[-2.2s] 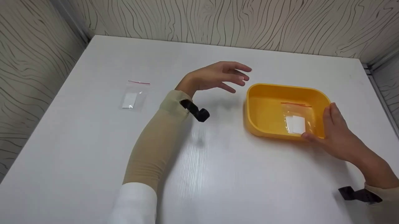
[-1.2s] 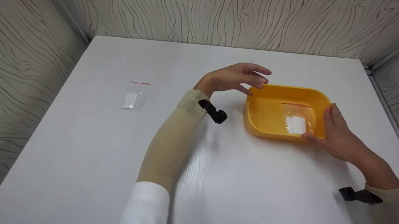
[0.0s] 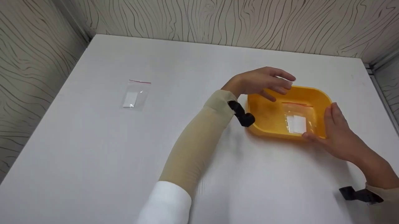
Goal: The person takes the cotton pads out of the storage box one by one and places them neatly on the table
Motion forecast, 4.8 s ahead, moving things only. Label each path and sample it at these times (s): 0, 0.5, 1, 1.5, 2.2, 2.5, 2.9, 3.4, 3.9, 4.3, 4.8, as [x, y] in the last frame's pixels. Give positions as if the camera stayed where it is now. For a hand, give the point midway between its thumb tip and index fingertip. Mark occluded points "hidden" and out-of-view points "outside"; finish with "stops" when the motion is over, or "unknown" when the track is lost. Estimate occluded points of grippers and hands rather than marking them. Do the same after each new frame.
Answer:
left hand: [297, 90] [301, 93] [300, 97] [298, 101] [300, 106] [299, 106] [304, 109] [307, 113] [306, 112] [303, 109] [302, 109]

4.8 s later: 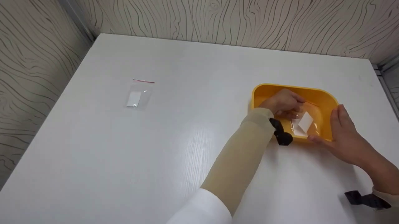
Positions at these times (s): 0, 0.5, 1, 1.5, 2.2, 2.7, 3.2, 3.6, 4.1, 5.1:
clear zip bag with white cotton pad: [307, 118] [308, 118] [308, 118] [307, 117] [310, 115] [310, 113] [311, 111] [310, 108] [308, 106] [295, 102]
left hand: [308, 110] [310, 111] [310, 111] [309, 109] [311, 108] [311, 105] [312, 101] [311, 99] [308, 97] [296, 93]

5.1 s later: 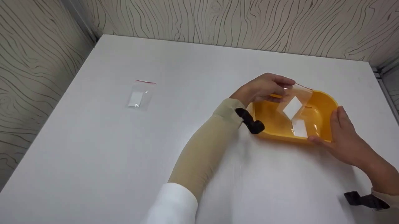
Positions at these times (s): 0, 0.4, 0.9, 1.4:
clear zip bag with white cotton pad: [294, 103] [288, 101] [280, 99] [267, 96]
left hand: [296, 95] [289, 93] [281, 90] [269, 88]

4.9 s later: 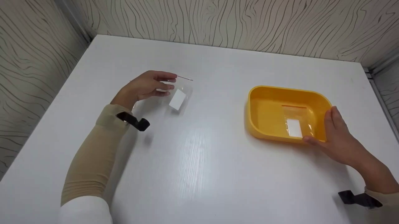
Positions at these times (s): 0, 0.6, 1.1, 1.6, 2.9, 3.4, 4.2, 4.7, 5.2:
clear zip bag with white cotton pad: [178, 95] [174, 100] [169, 102] stops
left hand: [179, 88] [175, 93] [170, 97] [170, 98] [172, 88] [175, 82] [187, 81] [192, 81] [197, 82]

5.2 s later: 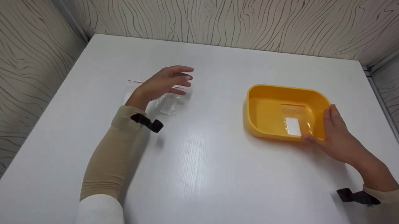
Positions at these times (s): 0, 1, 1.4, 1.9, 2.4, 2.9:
left hand: [196, 81] [211, 80] [220, 81] [231, 81] [242, 81] [257, 81]

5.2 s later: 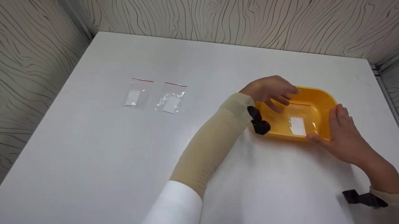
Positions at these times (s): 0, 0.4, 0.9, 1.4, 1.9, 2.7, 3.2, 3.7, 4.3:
clear zip bag with white cotton pad: [299, 120] [299, 120] [299, 120] [299, 120] [305, 123] stops
left hand: [301, 99] [300, 101] [294, 106] [301, 108] [306, 110] [307, 109] [307, 106] [307, 108] [310, 114]

